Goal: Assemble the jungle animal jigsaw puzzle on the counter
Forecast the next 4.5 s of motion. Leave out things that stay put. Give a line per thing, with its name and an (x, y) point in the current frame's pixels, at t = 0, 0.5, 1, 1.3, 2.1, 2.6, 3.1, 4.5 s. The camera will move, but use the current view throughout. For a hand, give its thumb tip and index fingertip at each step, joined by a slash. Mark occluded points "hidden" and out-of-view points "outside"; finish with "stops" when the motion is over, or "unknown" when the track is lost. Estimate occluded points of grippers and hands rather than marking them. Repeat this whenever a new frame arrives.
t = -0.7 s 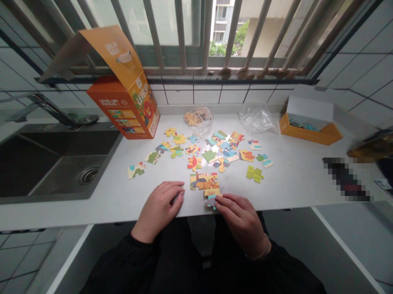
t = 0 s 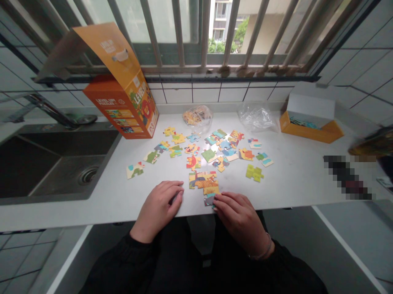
right hand: (218, 209)/(212, 203) (237, 198)/(233, 192) (231, 200)/(224, 202) stops

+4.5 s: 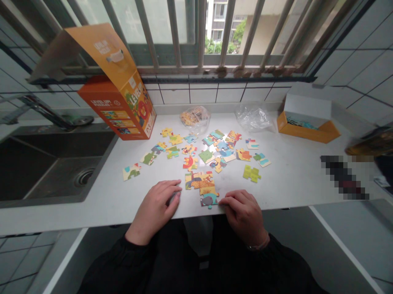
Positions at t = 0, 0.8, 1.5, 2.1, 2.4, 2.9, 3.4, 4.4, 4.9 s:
hippo body puzzle piece: (159, 148) (159, 147) (166, 152) (194, 199) (194, 199) (195, 197) (195, 197) hidden hidden
left hand: (178, 195)/(182, 193) (161, 150)/(155, 150) (169, 158)/(161, 157) (198, 205)/(192, 194) (195, 207)/(194, 196) (198, 211)/(200, 194) (201, 215)/(203, 194) stops
right hand: (227, 202)/(221, 205) (226, 200)/(223, 205) (226, 200)/(223, 205) (226, 200)/(223, 206) (225, 200)/(223, 205) (226, 200)/(223, 206) (226, 200)/(223, 206) (224, 199)/(220, 193) (225, 200)/(220, 193)

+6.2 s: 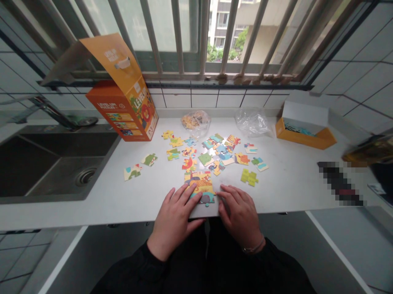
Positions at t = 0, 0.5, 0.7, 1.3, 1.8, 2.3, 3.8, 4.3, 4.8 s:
hippo head puzzle piece: (206, 195) (206, 190) (209, 184) stops
joined tiger puzzle section: (198, 179) (197, 175) (200, 169) stops
water and bush puzzle piece: hidden hidden (216, 139) (215, 140) (211, 140) (203, 138) (213, 139) (202, 141) (199, 144)
crocodile corner puzzle piece: hidden hidden (207, 143) (207, 143) hidden hidden (193, 153) (194, 154) (196, 156)
left hand: (199, 216)/(203, 194) (204, 218)/(201, 189) (207, 216)/(202, 185) (203, 158)/(194, 165) (194, 147)/(188, 157) (197, 145)/(192, 140) (187, 147)/(189, 144) (194, 150)/(194, 148) (197, 146)/(194, 147)
right hand: (222, 203)/(218, 195) (220, 189)/(219, 187) (218, 153)/(215, 152) (213, 143)/(213, 139) (214, 144)/(217, 140) (208, 136)/(212, 140) (213, 141)/(215, 135) (203, 142)/(210, 145) (199, 145)/(206, 149)

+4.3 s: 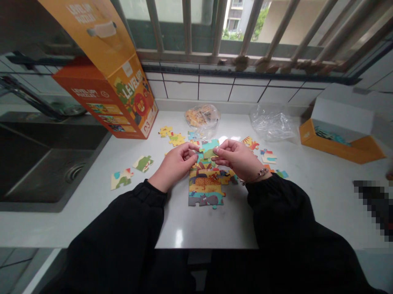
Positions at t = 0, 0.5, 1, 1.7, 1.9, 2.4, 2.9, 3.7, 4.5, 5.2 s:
water and bush puzzle piece: (211, 149) (206, 152) (201, 151) (199, 215) (202, 221) (203, 219) (203, 219) (211, 224) (218, 218) (218, 214)
crocodile corner puzzle piece: (198, 157) (200, 160) (208, 160) (206, 156) (206, 156) (205, 157) (205, 156) (206, 157) (205, 158) (206, 155)
left hand: (198, 157)/(199, 154) (203, 155)/(199, 154) (202, 151)/(196, 153) (199, 214)/(194, 201) (200, 217)/(196, 207) (200, 215)/(196, 209) (197, 216)/(193, 209) (206, 222)/(204, 212) (217, 224)/(215, 220) (217, 227)/(220, 218)
right hand: (211, 150)/(220, 152) (206, 153)/(214, 157) (209, 147)/(210, 154) (210, 149)/(215, 162) (211, 149)/(215, 162) (209, 151)/(214, 163) (210, 152)/(215, 163) (210, 153)/(216, 164) (209, 153)/(214, 164) (216, 140)/(209, 155)

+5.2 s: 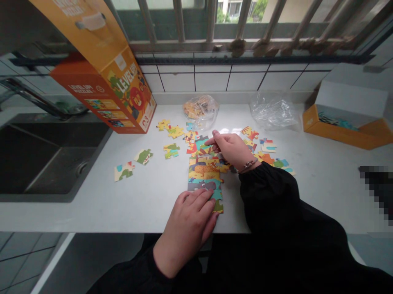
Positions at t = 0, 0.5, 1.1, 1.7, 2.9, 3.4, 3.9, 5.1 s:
crocodile corner puzzle piece: (204, 146) (199, 145) (197, 192) (199, 197) hidden (195, 208) stops
green and yellow foliage puzzle piece: (171, 151) (171, 151) (171, 151) (171, 151) (171, 151) (171, 151) (171, 151) (187, 141)
green and cream puzzle piece: hidden hidden (209, 142) (209, 142) (209, 142) (209, 142) (213, 139) (226, 133)
left hand: (214, 214)/(217, 205) (191, 148)/(185, 141) (199, 185)/(196, 180) (201, 202)/(198, 195) (209, 207)/(211, 200) (187, 143)/(189, 143) (157, 138)/(158, 136) (183, 136)/(179, 135)
right hand: (211, 130)/(206, 146) (213, 127)/(204, 147) (214, 128)/(209, 149) (210, 131)/(208, 150) (216, 130)/(214, 145) (218, 135)/(219, 144) (217, 145)/(216, 138) (199, 147)/(200, 143)

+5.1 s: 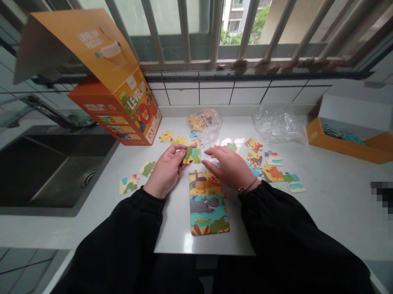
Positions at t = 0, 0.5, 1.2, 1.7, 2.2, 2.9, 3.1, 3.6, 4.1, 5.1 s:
green and yellow foliage puzzle piece: (192, 155) (200, 159) (217, 149) (216, 150) (216, 150) (215, 151) (215, 152) (215, 152) (215, 151) (219, 147)
green treetop puzzle piece: (148, 169) (148, 169) (152, 166) (155, 165) (195, 167) (197, 167) (197, 168) (196, 168) (197, 167) (179, 162)
left hand: (188, 150)/(185, 149) (195, 156)/(192, 155) (159, 167)/(149, 165) (160, 169)/(152, 164) (198, 160)/(197, 157) (200, 159)/(200, 159) (201, 160)/(200, 161) (200, 165)/(199, 163) (206, 175)/(202, 164) (160, 186)/(157, 167)
right hand: (205, 161)/(205, 156) (205, 157)/(208, 162) (222, 145)/(223, 145) (222, 145)/(222, 146) (222, 146)/(221, 146) (222, 147)/(221, 146) (220, 147)/(221, 147) (221, 148)/(220, 148) (221, 147)/(221, 147) (226, 143)/(226, 143)

